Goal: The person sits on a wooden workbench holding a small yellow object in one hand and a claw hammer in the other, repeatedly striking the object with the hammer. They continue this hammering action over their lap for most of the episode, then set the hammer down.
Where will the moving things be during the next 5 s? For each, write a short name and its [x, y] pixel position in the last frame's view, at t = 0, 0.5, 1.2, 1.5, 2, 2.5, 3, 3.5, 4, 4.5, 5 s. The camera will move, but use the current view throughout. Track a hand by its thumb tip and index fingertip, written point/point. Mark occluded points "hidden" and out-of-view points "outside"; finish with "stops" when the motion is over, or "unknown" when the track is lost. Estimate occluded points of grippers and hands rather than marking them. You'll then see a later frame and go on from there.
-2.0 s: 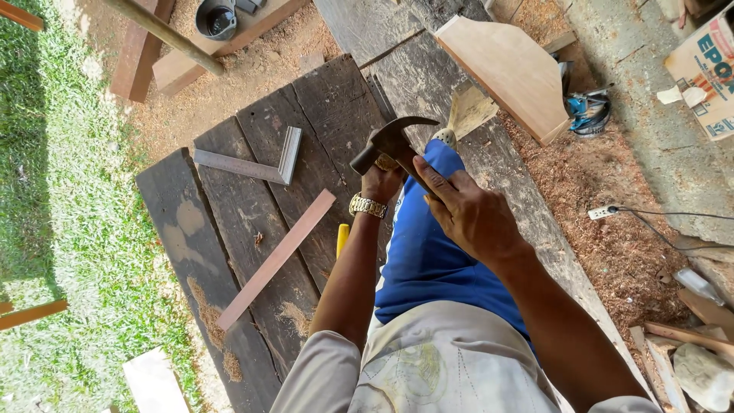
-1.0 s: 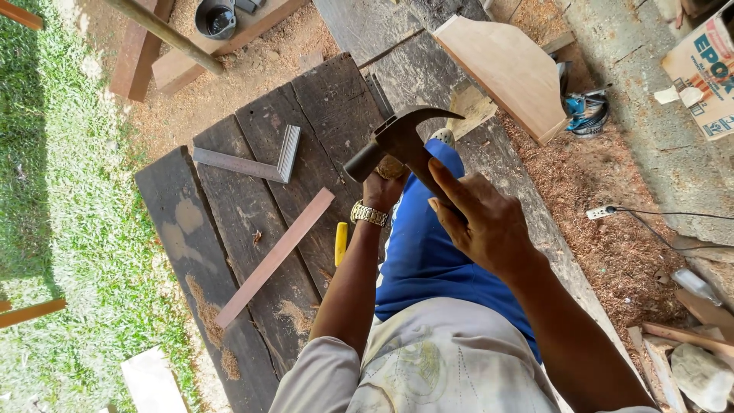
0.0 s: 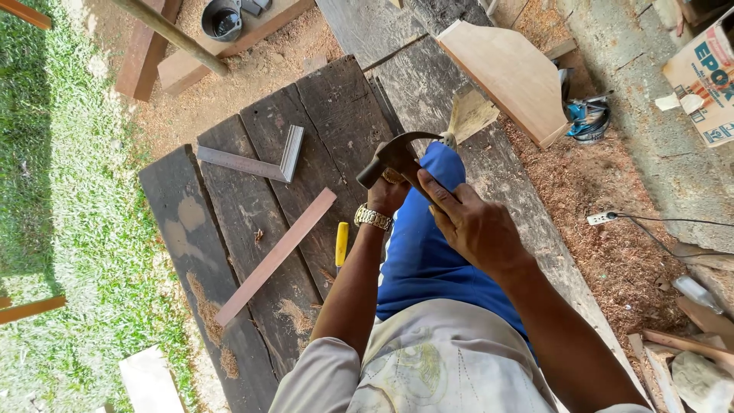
claw hammer: [417, 177] [421, 167] [479, 210] [481, 223] [491, 234] [495, 237] [499, 240] [499, 238] [508, 225] [506, 221] [506, 197]
wooden-handled chisel: [392, 176] [393, 170] [380, 171] [381, 235] [382, 263] [382, 263] hidden hidden hidden hidden hidden
yellow-handled chisel: [341, 248] [341, 248] [341, 248] [341, 248] [344, 233] [295, 177] [363, 149] [362, 149] [360, 152] [370, 156] [373, 161]
left hand: [383, 148]/[398, 146] [420, 170]/[406, 153] [398, 181]/[378, 170] [385, 246]/[367, 231] [366, 239]/[351, 223] [386, 148]/[374, 147] [433, 130]/[426, 142] [433, 130]/[427, 145] [434, 132]/[427, 147] [442, 134]/[433, 146] [445, 138]/[436, 146]
right hand: [430, 212]/[424, 171] [434, 209]/[434, 163] [474, 239]/[491, 207] [480, 251]/[491, 220] [492, 265]/[503, 227] [498, 268]/[509, 244] [502, 271]/[512, 251] [500, 271]/[513, 249] [505, 261]/[519, 236] [503, 258]/[519, 230] [499, 231]/[512, 199]

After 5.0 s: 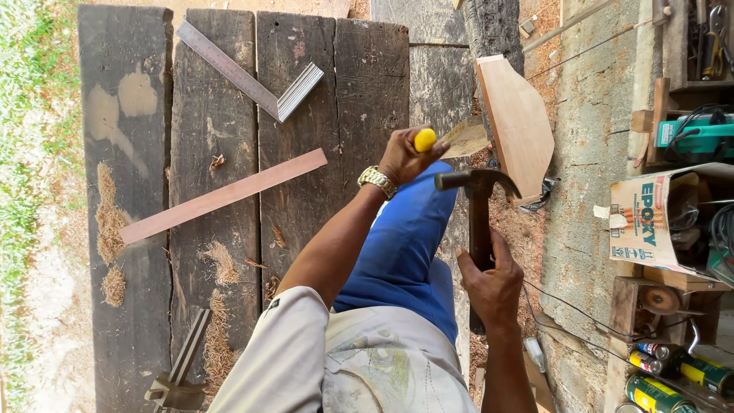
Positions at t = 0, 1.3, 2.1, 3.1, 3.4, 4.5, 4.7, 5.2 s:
claw hammer: [479, 224] [665, 149] [660, 134] [483, 176] [482, 175] [465, 154] [619, 161] [481, 157]
yellow-handled chisel: [424, 141] [422, 127] [431, 126] [406, 120] [403, 120] [428, 142] [428, 133] [430, 139]
left hand: [448, 144]/[435, 146] [446, 135]/[434, 139] [451, 136]/[438, 140] [426, 130]/[411, 141] [427, 128]/[413, 140] [447, 151]/[438, 149] [447, 141]/[432, 143] [448, 150]/[439, 147]
right hand: [459, 251]/[482, 227] [582, 142]/[686, 107] [582, 141]/[677, 111] [469, 212]/[493, 204] [468, 212]/[489, 206] [465, 201]/[493, 146] [546, 165]/[638, 132] [471, 197]/[512, 146]

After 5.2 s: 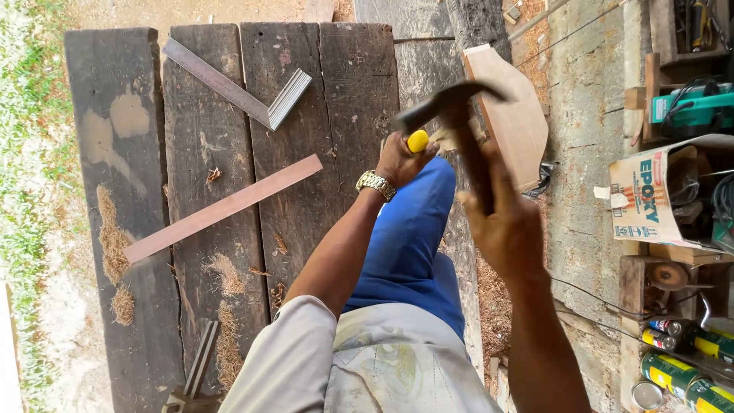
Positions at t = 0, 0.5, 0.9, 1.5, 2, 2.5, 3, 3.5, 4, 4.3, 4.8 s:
claw hammer: [470, 155] [447, 170] [432, 238] [413, 241] [419, 244] [416, 243] [417, 240] [415, 238] [413, 238] [415, 235] [426, 241]
yellow-handled chisel: [417, 142] [413, 151] [342, 148] [323, 152] [321, 149] [379, 174] [369, 191] [362, 189] [364, 183] [355, 145] [376, 137]
left hand: [438, 147]/[429, 145] [435, 150]/[427, 147] [373, 140]/[368, 148] [312, 144]/[306, 141] [340, 132]/[332, 132] [388, 176]/[392, 155] [371, 193]/[377, 177] [361, 194]/[377, 163] [366, 192]/[373, 176] [377, 156]/[379, 144] [400, 144]/[395, 140]
right hand: [463, 195]/[500, 142] [447, 206]/[467, 161] [420, 266]/[432, 265] [406, 270]/[419, 268] [411, 270]/[423, 265] [409, 270]/[420, 263] [410, 266]/[422, 265] [407, 264]/[419, 262] [405, 263]/[417, 257] [404, 259]/[416, 254] [412, 269]/[426, 261]

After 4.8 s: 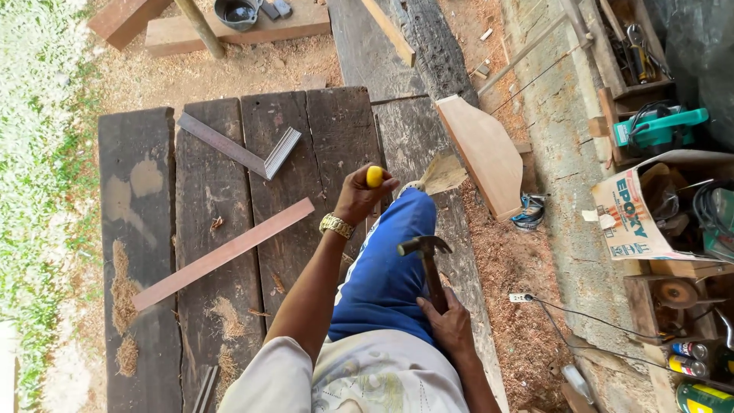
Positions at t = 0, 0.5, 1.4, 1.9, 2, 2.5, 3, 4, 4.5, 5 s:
claw hammer: [431, 273] [444, 273] [500, 209] [431, 209] [454, 201] [430, 217] [434, 214] [444, 223] [443, 224] [443, 218]
yellow-handled chisel: [374, 178] [379, 183] [393, 191] [389, 195] [388, 191] [395, 202] [392, 196] [366, 187] [361, 188] [376, 198]
left hand: [395, 182]/[391, 180] [404, 186]/[392, 189] [416, 195]/[400, 196] [409, 198]/[406, 188] [412, 196]/[406, 189] [414, 204]/[413, 190] [416, 203]/[405, 200] [391, 178]/[386, 188] [388, 180]/[380, 191] [407, 201]/[400, 199]
right hand: [419, 301]/[433, 294] [427, 301]/[440, 299] [457, 244]/[497, 210] [435, 251]/[449, 208] [443, 248]/[468, 202] [438, 260]/[448, 213] [447, 245]/[465, 213] [440, 257]/[456, 235] [437, 261]/[454, 237] [433, 247]/[459, 207]

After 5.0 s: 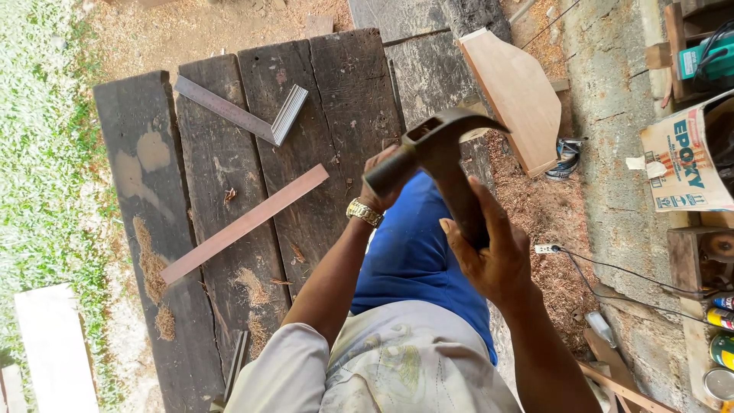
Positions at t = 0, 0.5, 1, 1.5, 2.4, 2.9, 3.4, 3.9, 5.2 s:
claw hammer: [456, 193] [433, 187] [439, 191] [502, 225] [475, 210] [489, 210] [491, 213] [518, 165] [523, 119]
yellow-handled chisel: [381, 164] [396, 172] [401, 175] [402, 170] [390, 196] [385, 112] [385, 118] [412, 136] [414, 128]
left hand: [416, 167]/[409, 164] [422, 173]/[421, 167] [424, 177]/[427, 168] [429, 169]/[417, 173] [404, 182]/[411, 161] [413, 107]/[389, 106] [410, 109]/[398, 122] [436, 133]/[419, 140] [431, 128]/[422, 133]
right hand: [446, 225]/[475, 181] [452, 232]/[457, 177] [454, 234]/[459, 185] [462, 224]/[487, 181] [463, 250]/[481, 239] [469, 248]/[490, 237] [471, 248]/[491, 240] [491, 219]/[527, 180] [497, 167]/[519, 126]

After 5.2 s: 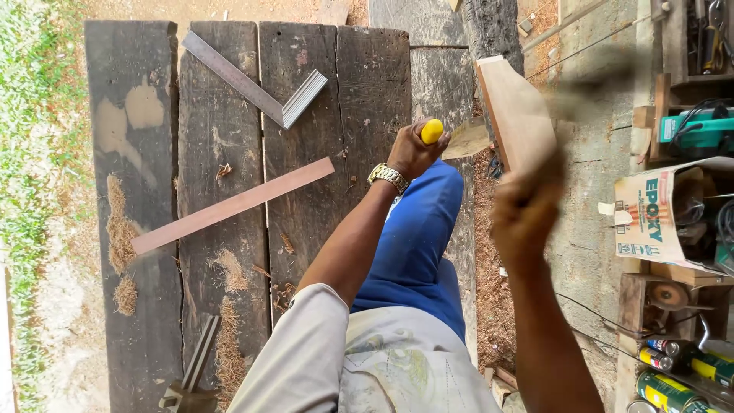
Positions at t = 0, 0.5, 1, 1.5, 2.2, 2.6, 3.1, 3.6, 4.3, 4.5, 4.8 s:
claw hammer: [556, 143] [576, 116] [462, 160] [496, 212] [495, 215] [505, 201] [656, 188] [515, 149] [473, 165] [574, 165] [452, 162]
yellow-handled chisel: [431, 132] [428, 134] [427, 141] [411, 166] [399, 140] [438, 151] [432, 140] [429, 141] [420, 144] [420, 141] [405, 140]
left hand: [449, 136]/[438, 138] [448, 136]/[437, 138] [446, 147]/[436, 144] [442, 178]/[420, 185] [426, 136]/[409, 147] [458, 152]/[441, 154] [454, 139]/[440, 142] [448, 141]/[435, 146] [440, 147]/[433, 145] [444, 145]/[426, 150] [421, 146]/[417, 144]
right hand: [519, 185]/[554, 151] [539, 178]/[602, 129] [477, 212]/[489, 161] [473, 250]/[505, 219] [470, 254]/[504, 226] [479, 244]/[517, 209] [590, 182]/[629, 172] [490, 207]/[536, 155] [461, 222]/[495, 173] [508, 195]/[576, 170] [458, 222]/[483, 166]

